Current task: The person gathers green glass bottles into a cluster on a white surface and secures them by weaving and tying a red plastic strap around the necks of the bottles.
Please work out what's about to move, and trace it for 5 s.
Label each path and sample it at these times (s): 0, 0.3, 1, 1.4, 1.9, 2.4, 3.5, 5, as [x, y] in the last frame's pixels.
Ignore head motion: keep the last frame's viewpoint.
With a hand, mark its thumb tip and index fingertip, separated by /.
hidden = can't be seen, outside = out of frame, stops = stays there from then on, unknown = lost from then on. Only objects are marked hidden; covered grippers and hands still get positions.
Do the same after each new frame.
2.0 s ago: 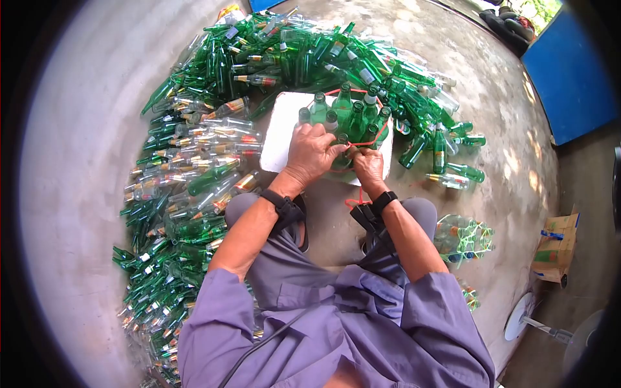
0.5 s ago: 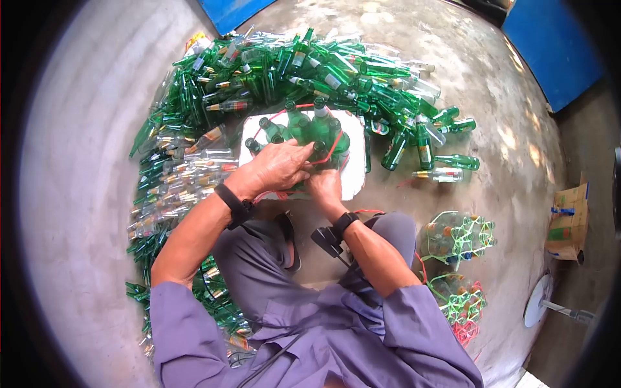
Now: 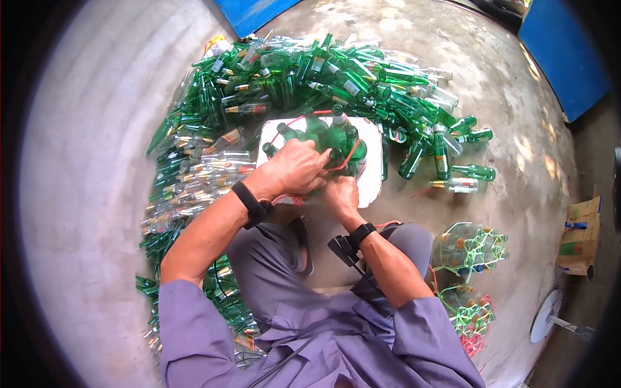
red plastic strap: [336, 169] [333, 168] [324, 170] [320, 170] [316, 169] [317, 170] stops
left hand: [319, 180]/[321, 156] [323, 178]/[311, 157] [296, 165]/[306, 154] [289, 161]/[295, 151] [281, 144]/[284, 138] [284, 137]/[296, 135] [315, 186]/[314, 153] [309, 180]/[312, 152]
right hand: [322, 173]/[328, 188] [324, 173]/[329, 186] [325, 175]/[327, 182] [323, 174]/[325, 178] [320, 173]/[322, 176] [321, 173]/[322, 177] [329, 184]/[334, 195] [338, 186]/[350, 196]

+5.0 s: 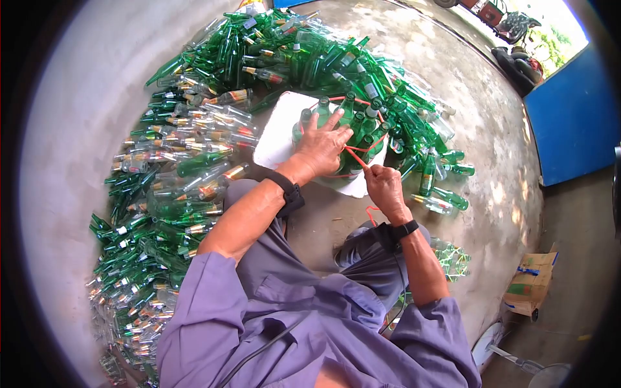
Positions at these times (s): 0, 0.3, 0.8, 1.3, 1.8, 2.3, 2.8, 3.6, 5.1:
red plastic strap: [352, 151] [351, 152] [350, 151] [349, 152] [350, 150] [357, 147] [360, 148] [364, 148] [366, 145]
left hand: [336, 155]/[348, 131] [336, 157]/[349, 134] [337, 156]/[350, 133] [336, 155]/[350, 134] [336, 155]/[351, 134] [336, 158]/[350, 135] [337, 159]/[351, 136] [339, 149]/[355, 136] [358, 133]/[373, 127]
right hand: [365, 167]/[371, 179] [365, 170]/[372, 183] [363, 176]/[371, 187] [362, 181]/[369, 192] [364, 180]/[373, 191] [378, 153]/[386, 159] [379, 141]/[384, 150] [374, 141]/[372, 153] [367, 141]/[374, 160]

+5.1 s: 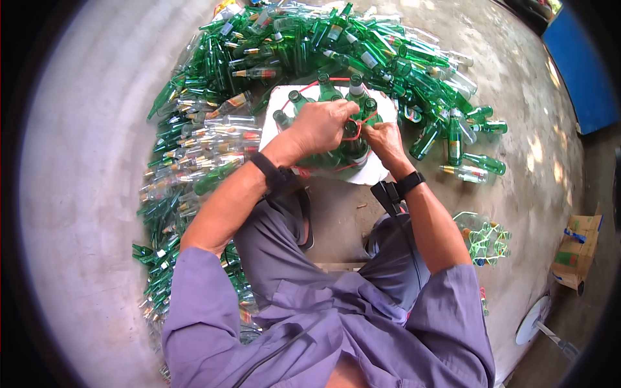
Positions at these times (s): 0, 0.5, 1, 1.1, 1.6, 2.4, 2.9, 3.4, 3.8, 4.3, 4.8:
red plastic strap: [355, 132] [353, 124] [351, 123] [351, 122] [354, 126] [342, 129] [343, 130] [344, 132] [357, 122] stops
left hand: [337, 123]/[354, 111] [329, 113]/[334, 102] [327, 91]/[331, 90] [331, 88]/[336, 88] [327, 93]/[335, 91] [360, 206]/[364, 202] [334, 181]/[337, 176] [333, 180]/[338, 170] [349, 161]/[352, 128] [340, 139]/[338, 104] [350, 142]/[341, 103]
right hand: [358, 125]/[373, 144] [361, 124]/[369, 138] [361, 124]/[363, 134] [362, 124]/[359, 128] [366, 135]/[376, 147] [364, 138]/[370, 148] [364, 139]/[369, 148] [364, 139]/[369, 147] [363, 139]/[370, 148] [362, 143]/[367, 152] [361, 149]/[367, 161]

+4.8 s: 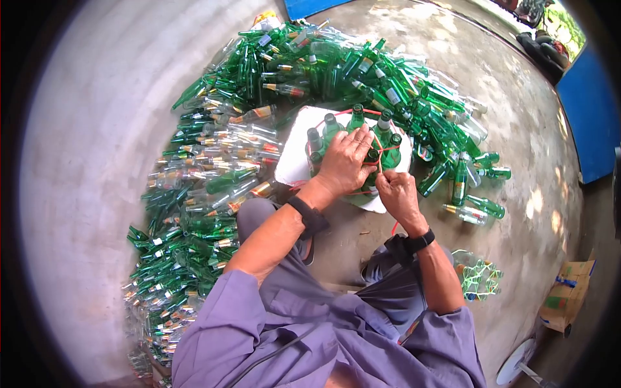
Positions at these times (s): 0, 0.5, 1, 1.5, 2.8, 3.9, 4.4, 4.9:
left hand: [372, 168]/[370, 133] [369, 170]/[370, 138] [317, 132]/[315, 120] [320, 133]/[321, 122] [321, 128]/[324, 120] [330, 145]/[321, 121] [377, 170]/[376, 139] [376, 168]/[377, 143]
right hand: [381, 176]/[384, 187] [381, 178]/[384, 188] [383, 177]/[386, 187] [382, 178]/[386, 187] [381, 179]/[383, 186] [383, 180]/[385, 187] [384, 179]/[389, 187] [395, 180]/[398, 189]

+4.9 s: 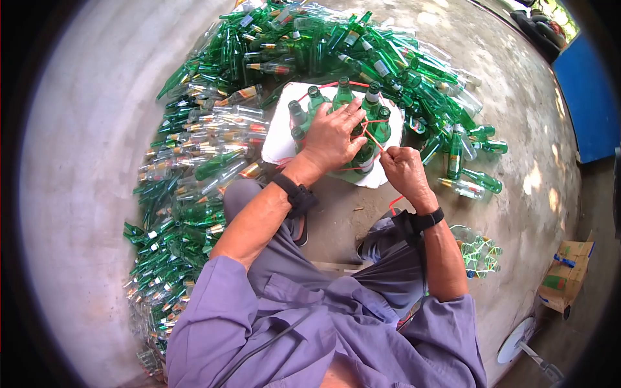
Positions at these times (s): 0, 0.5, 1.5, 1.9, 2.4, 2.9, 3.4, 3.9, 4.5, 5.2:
bundle of green glass bottles: [341, 129] [341, 127] [340, 128] [337, 128] [338, 123] [334, 106] stops
red plastic strap: [367, 131] [366, 127] [368, 123] [359, 132] [360, 129] [342, 115] [353, 125] [356, 122] [358, 122] [362, 120]
left hand: [363, 140]/[363, 114] [362, 140]/[362, 114] [352, 144]/[354, 114] [317, 191]/[294, 167] [312, 152]/[309, 142] [295, 97]/[297, 94] [348, 99]/[345, 85] [351, 93]/[349, 91] [348, 97]/[345, 87] [344, 105]/[366, 109]
right hand: [385, 153]/[389, 162] [389, 150]/[394, 160] [384, 109]/[380, 113] [384, 105]/[381, 115] [387, 112]/[385, 124] [368, 120]/[366, 132] [367, 121]/[366, 133] [369, 119]/[367, 131] [368, 119]/[363, 125] [366, 125]/[365, 130]

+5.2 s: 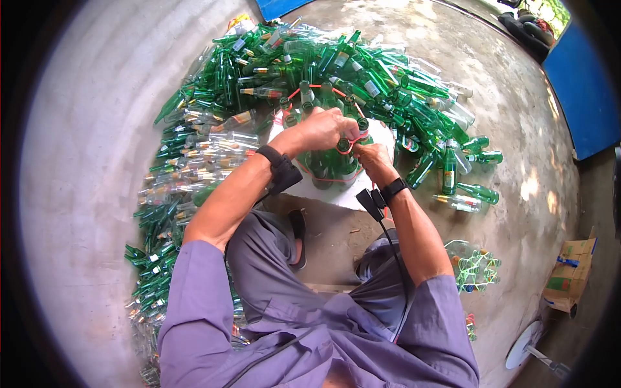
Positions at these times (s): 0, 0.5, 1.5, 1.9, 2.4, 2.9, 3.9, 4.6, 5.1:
red plastic strap: [350, 146] [351, 145] [343, 137] [344, 136] [349, 138] [356, 141] [360, 139] [357, 136] [363, 130]
left hand: [332, 133]/[354, 136] [337, 133]/[346, 135] [322, 119]/[324, 115] [329, 111]/[331, 113] [342, 142]/[345, 116] [351, 148]/[349, 132] stops
right hand: [356, 150]/[354, 156] [355, 143]/[356, 159] [354, 141]/[354, 148] [354, 141]/[351, 146] [360, 144]/[362, 152] [365, 148]/[368, 155] [372, 142]/[380, 148] [378, 135]/[382, 136] [375, 121]/[371, 122]

